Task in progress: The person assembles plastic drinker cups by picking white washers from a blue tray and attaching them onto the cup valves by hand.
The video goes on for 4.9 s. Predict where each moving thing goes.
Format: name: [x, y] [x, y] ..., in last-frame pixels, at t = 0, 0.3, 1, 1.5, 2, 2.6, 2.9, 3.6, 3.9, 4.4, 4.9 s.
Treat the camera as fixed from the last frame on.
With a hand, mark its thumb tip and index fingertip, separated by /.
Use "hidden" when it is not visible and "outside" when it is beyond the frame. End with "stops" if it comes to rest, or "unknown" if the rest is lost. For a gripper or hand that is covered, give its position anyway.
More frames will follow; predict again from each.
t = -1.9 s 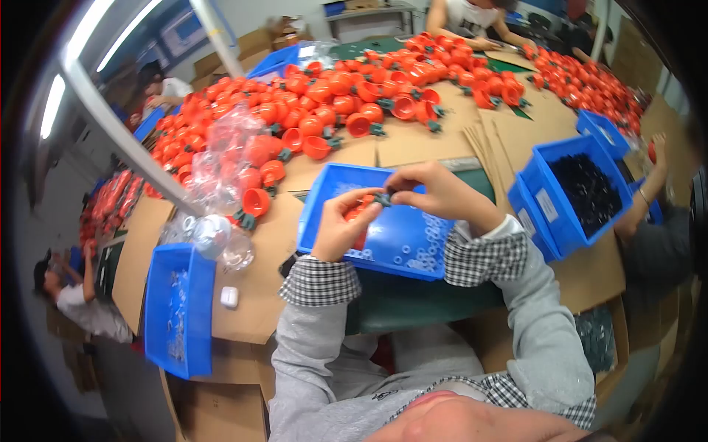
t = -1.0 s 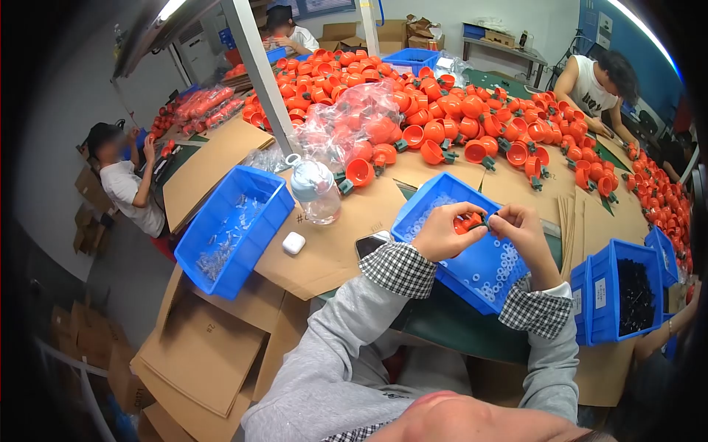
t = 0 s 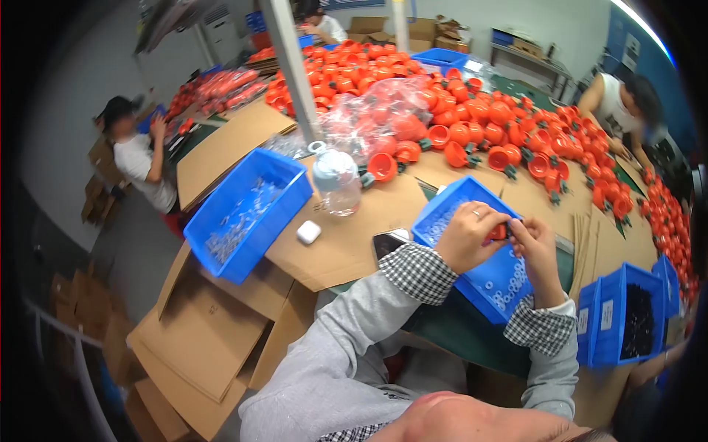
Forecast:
orange drinker cup with green valve: [497, 231] [493, 233] [506, 204] [506, 211] [503, 208] [508, 204] [504, 216] [508, 211] [536, 225] [511, 200] [517, 207]
left hand: [502, 244]/[507, 219] [507, 242]/[507, 214] [496, 210]/[498, 191] [502, 221]/[495, 193] [500, 217]/[492, 189] [503, 226]/[496, 186] [494, 230]/[501, 188] [514, 239]/[526, 205] [574, 329]/[609, 293] outside/[574, 420] [579, 437]/[592, 419]
right hand: [514, 220]/[515, 229] [518, 222]/[520, 229] [549, 210]/[547, 222] [548, 212]/[549, 214] [550, 214]/[549, 206] [549, 216]/[546, 209] [547, 217]/[541, 213] [550, 215]/[541, 218] [567, 221]/[559, 216] [561, 218]/[552, 215] [570, 220]/[565, 220]

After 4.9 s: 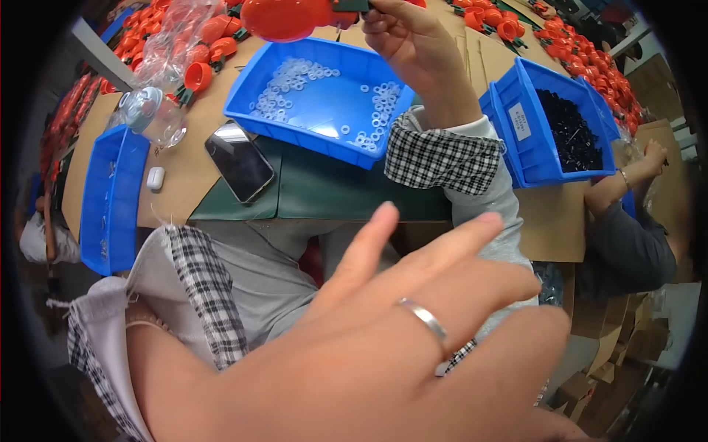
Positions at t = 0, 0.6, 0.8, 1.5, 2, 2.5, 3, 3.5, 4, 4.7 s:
orange drinker cup with green valve: [288, 14] [331, 20] [320, 23] [287, 35] [285, 30] [288, 39] [273, 53] [290, 43] [282, 42] [282, 66]
left hand: [553, 309]/[565, 267] [439, 270]/[462, 238] [439, 256]/[467, 228] [252, 5]/[280, 44] [251, 49]/[269, 15] [280, 50]/[280, 27] [231, 43]/[258, 33] [275, 53]/[278, 13] [258, 37]/[283, 32] [252, 53]/[297, 67]
right hand: outside/[374, 1] outside outside [361, 3]/[358, 11] [352, 19]/[347, 29] [346, 27]/[345, 35] [328, 36]/[331, 43] [348, 31]/[344, 37] [338, 35]/[339, 40] [335, 40]/[335, 49]

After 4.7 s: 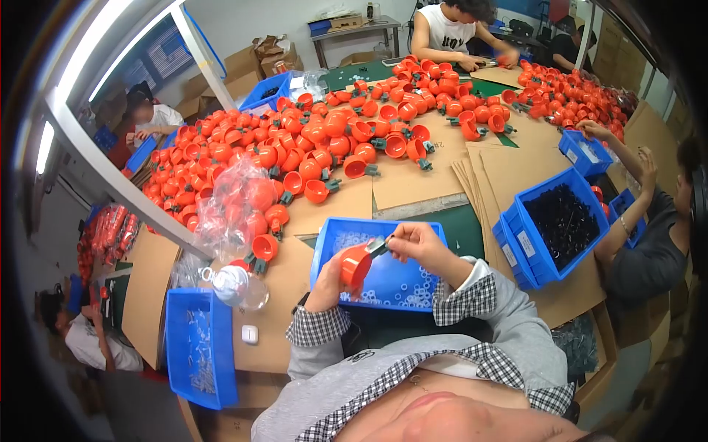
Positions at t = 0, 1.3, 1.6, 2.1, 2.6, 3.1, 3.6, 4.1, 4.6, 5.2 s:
orange drinker cup with green valve: [356, 265] [351, 237] [346, 219] [339, 217] [345, 218] [348, 220] [352, 211] [353, 205] [346, 215] [349, 207]
left hand: [331, 257]/[363, 257] [358, 257]/[343, 218] [351, 237]/[337, 188] [340, 238]/[331, 183] [342, 229]/[339, 187] [354, 241]/[346, 188] [332, 216]/[340, 192] [333, 204]/[344, 192] [319, 203]/[341, 200] [341, 212]/[338, 190]
right hand: [390, 242]/[390, 246] [391, 223]/[387, 212] [394, 221]/[397, 215] [394, 228]/[398, 221] [398, 221]/[399, 203] [397, 223]/[398, 222] [401, 218]/[404, 217] [394, 220]/[402, 218] [393, 224]/[398, 219] [393, 221]/[397, 222]

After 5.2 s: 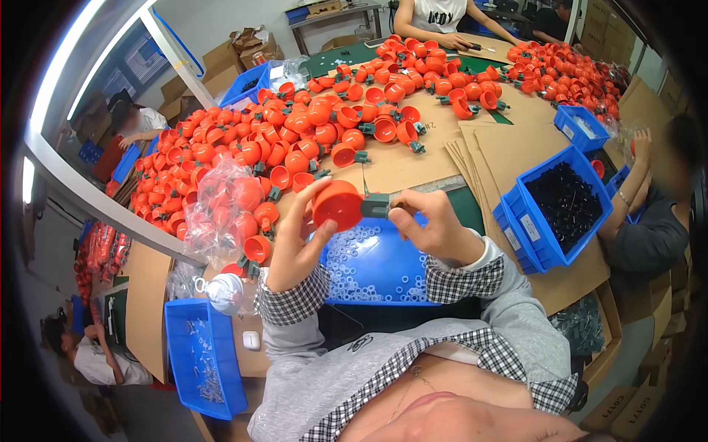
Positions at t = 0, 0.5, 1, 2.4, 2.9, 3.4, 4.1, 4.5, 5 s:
orange drinker cup with green valve: [340, 206] [337, 206] [334, 217] [335, 207] [333, 211] [325, 202] [325, 203] [330, 203] [408, 258]
left hand: [332, 212]/[327, 186] [316, 204]/[327, 192] [301, 201]/[331, 198] [324, 227]/[330, 196] [336, 236]/[323, 183] [312, 204]/[320, 183] [312, 200]/[322, 187] [324, 203]/[327, 189] [293, 195]/[289, 203]
right hand: [390, 217]/[395, 217] [384, 221]/[395, 215] [384, 219]/[391, 219] [390, 203]/[398, 229] [382, 213]/[388, 229] [379, 218]/[385, 203] [375, 223]/[382, 199] [380, 212]/[384, 210] [444, 253]/[454, 265]

